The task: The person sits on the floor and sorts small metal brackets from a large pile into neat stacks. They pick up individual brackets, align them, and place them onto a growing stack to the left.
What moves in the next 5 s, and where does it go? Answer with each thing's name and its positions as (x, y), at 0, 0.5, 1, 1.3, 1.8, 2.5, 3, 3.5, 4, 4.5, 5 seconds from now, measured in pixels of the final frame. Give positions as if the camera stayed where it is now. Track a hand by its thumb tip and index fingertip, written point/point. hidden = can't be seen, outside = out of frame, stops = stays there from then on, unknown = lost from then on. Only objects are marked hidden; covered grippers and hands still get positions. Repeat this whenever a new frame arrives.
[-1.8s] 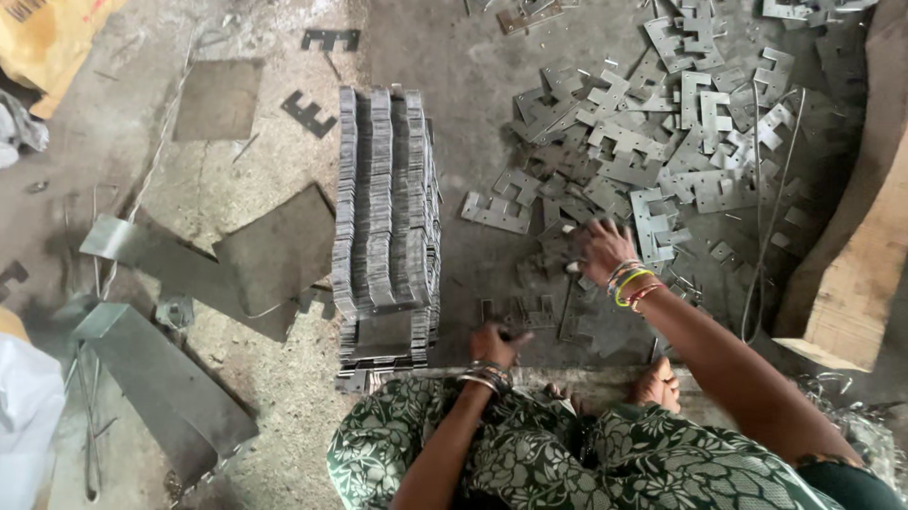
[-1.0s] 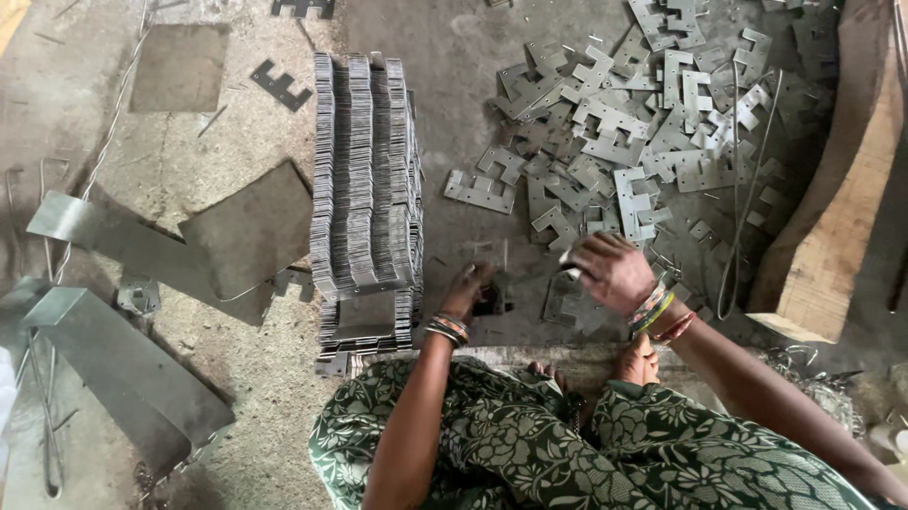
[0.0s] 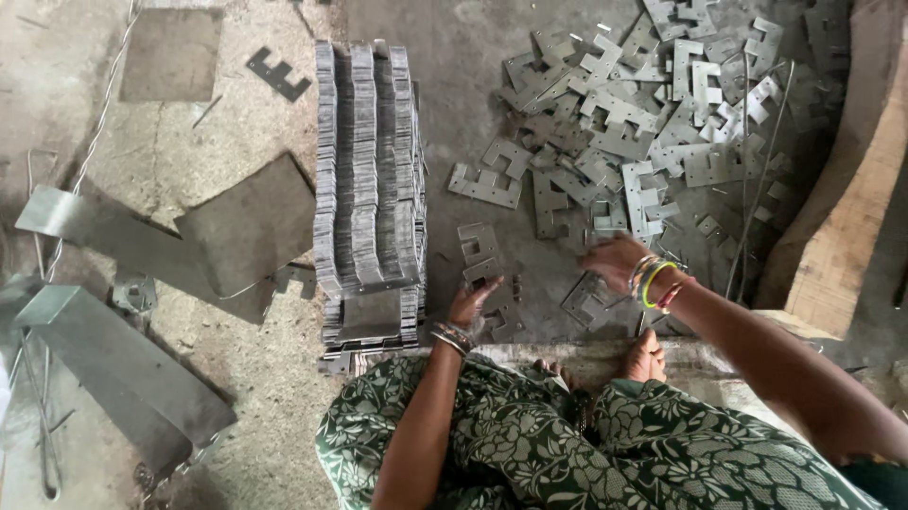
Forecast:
bunch of E-shaped metal plates: (491, 288) (502, 298) (491, 312) (496, 303) (485, 309) (490, 314) (498, 310) (503, 303) (499, 298) (498, 300) (506, 307)
shiny E-shaped metal plate: (644, 198) (644, 198) (644, 198) (644, 198) (644, 198) (644, 198) (644, 198) (644, 198) (644, 198) (620, 212) (583, 233)
left hand: (496, 280)/(500, 272) (506, 284)/(508, 277) (487, 295)/(489, 293) (494, 291)/(493, 287) (464, 292)/(468, 291) (484, 294)/(497, 296) (493, 297)/(501, 296) (492, 292)/(503, 292) (490, 287)/(503, 287) (497, 290)/(511, 293) (501, 296)/(511, 298)
right hand: (605, 269)/(576, 262) (613, 285)/(604, 266) (538, 228)/(552, 204) (539, 257)/(541, 241) (540, 156)/(541, 119) (554, 176)/(555, 159) (611, 153)/(603, 120) (592, 189)/(582, 161) (605, 179)/(610, 142) (599, 240)/(600, 197) (583, 266)/(591, 223)

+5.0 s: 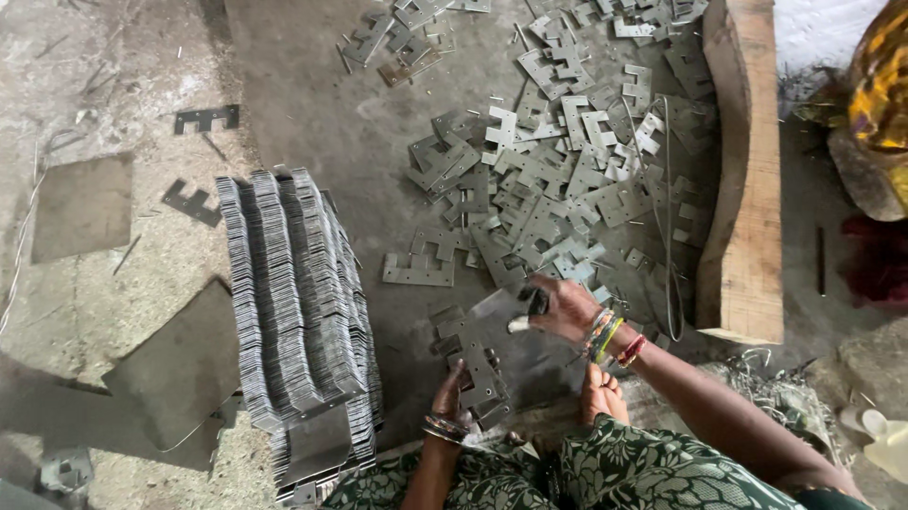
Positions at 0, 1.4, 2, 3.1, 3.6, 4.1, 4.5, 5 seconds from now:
left hand: (465, 359)/(478, 358) (448, 349)/(473, 345) (456, 347)/(481, 346) (442, 351)/(469, 346) (458, 362)/(469, 353) (434, 338)/(461, 329) (452, 344)/(481, 335) (463, 357)/(475, 343)
right hand: (532, 317)/(530, 273) (545, 269)/(527, 263) (551, 255)/(546, 227) (503, 271)/(505, 248) (532, 220)/(538, 183) (552, 284)/(519, 274) (570, 284)/(547, 267) (559, 324)/(555, 301)

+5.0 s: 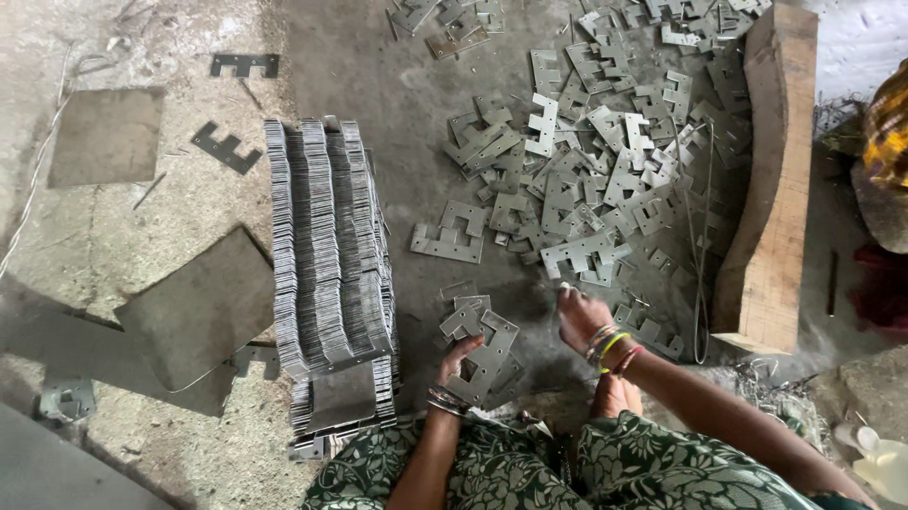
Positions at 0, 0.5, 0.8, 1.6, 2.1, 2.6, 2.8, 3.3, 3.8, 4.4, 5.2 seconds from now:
bunch of E-shaped metal plates: (484, 351) (477, 351) (479, 350) (482, 343) (523, 312) (498, 315) (516, 306) (526, 313) (522, 326) (361, 341) (328, 383)
left hand: (471, 340)/(482, 329) (453, 331)/(477, 331) (456, 325)/(484, 328) (476, 329)/(495, 326) (526, 331)/(526, 284) (459, 276)/(449, 287) (460, 270)/(469, 258) (494, 282)/(499, 288) (524, 323)/(504, 294) (254, 351)/(254, 340) (303, 304)/(307, 288)
right hand: (568, 319)/(567, 296) (590, 262)/(559, 232) (550, 285)/(546, 279) (555, 291)/(548, 282) (535, 328)/(556, 262) (523, 321)/(524, 277) (519, 320)/(535, 261) (544, 329)/(554, 267) (530, 324)/(531, 298) (410, 328)/(423, 283) (396, 354)/(397, 274)

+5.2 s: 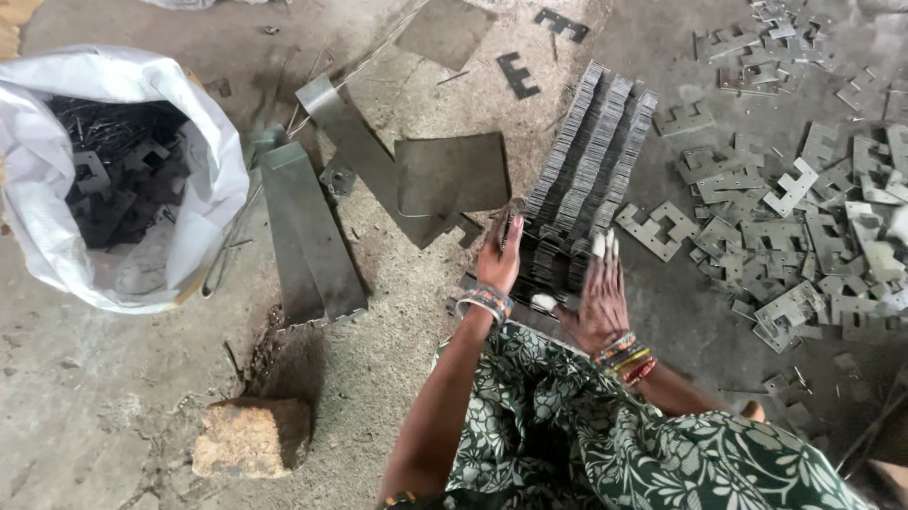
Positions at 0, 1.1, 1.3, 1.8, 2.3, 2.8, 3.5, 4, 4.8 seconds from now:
bunch of E-shaped metal plates: hidden hidden hidden hidden hidden hidden (610, 296) (644, 303) (599, 353)
grey E-shaped metal plate: (654, 231) (654, 231) (654, 231) (654, 231) (654, 231) (607, 243) hidden hidden hidden
left hand: (516, 219)/(514, 212) (514, 211)/(509, 205) (521, 211)/(503, 212) (505, 213)/(503, 206) (557, 219)/(540, 198) (611, 266)/(619, 247) (624, 286)/(624, 284) (647, 298)/(634, 297) (621, 348)/(611, 336)
right hand: (554, 300)/(601, 238) (547, 275)/(607, 232) (541, 293)/(589, 242) (550, 295)/(600, 240) (607, 315)/(630, 275) (732, 321)/(760, 333) (754, 341)/(757, 322) (695, 343)/(727, 322) (695, 297)/(701, 284)

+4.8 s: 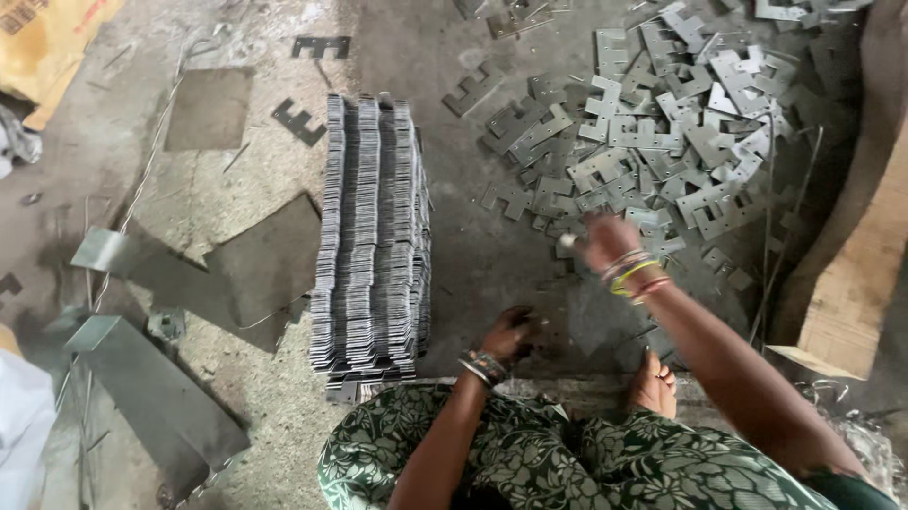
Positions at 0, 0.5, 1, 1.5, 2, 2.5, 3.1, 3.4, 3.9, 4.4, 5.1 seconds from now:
left hand: (539, 320)/(531, 307) (510, 307)/(508, 304) (498, 306)/(517, 307) (524, 327)/(529, 310) (531, 310)/(537, 303) (514, 312)/(521, 306) (506, 305)/(526, 310) (507, 309)/(526, 311) (508, 317)/(515, 322) (503, 316)/(513, 310) (490, 315)/(511, 310)
right hand: (577, 241)/(579, 225) (565, 263)/(582, 226) (569, 292)/(551, 278) (614, 278)/(604, 255) (653, 318)/(654, 306) (648, 272)/(665, 248) (642, 241)/(661, 217) (618, 286)/(628, 248) (583, 252)/(582, 214) (591, 289)/(619, 265) (610, 294)/(615, 279)

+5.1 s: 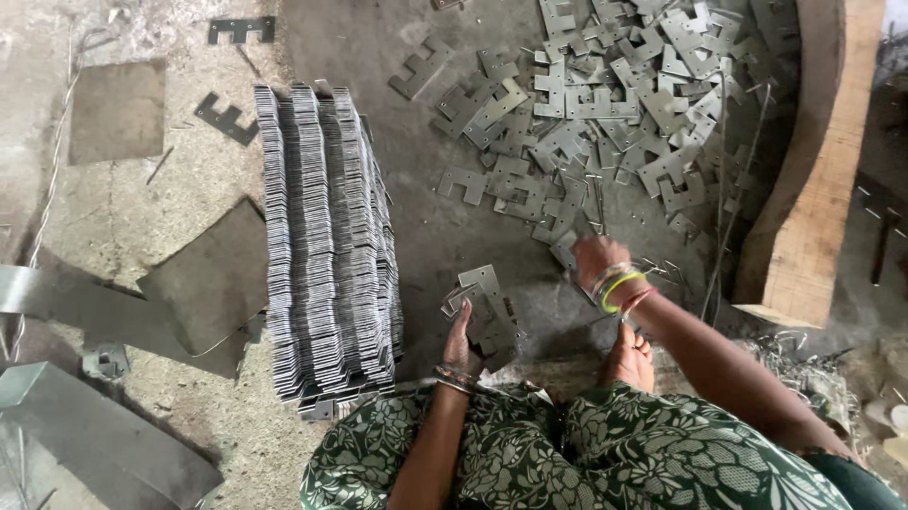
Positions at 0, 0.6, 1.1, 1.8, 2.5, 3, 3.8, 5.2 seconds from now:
bunch of E-shaped metal plates: (485, 312) (473, 328) (475, 316) (478, 321) (490, 314) stops
left hand: (461, 302)/(482, 294) (451, 311)/(469, 304) (437, 308)/(462, 297) (467, 316)/(481, 308) (478, 307)/(497, 299) (486, 306)/(507, 296) (475, 308)/(495, 296) (480, 318)/(489, 311)
right hand: (577, 266)/(580, 251) (556, 243)/(540, 216) (566, 264)/(556, 245) (507, 149)/(497, 110) (561, 220)/(557, 180) (558, 202)/(541, 184) (531, 235)/(537, 204) (547, 171)/(576, 152)

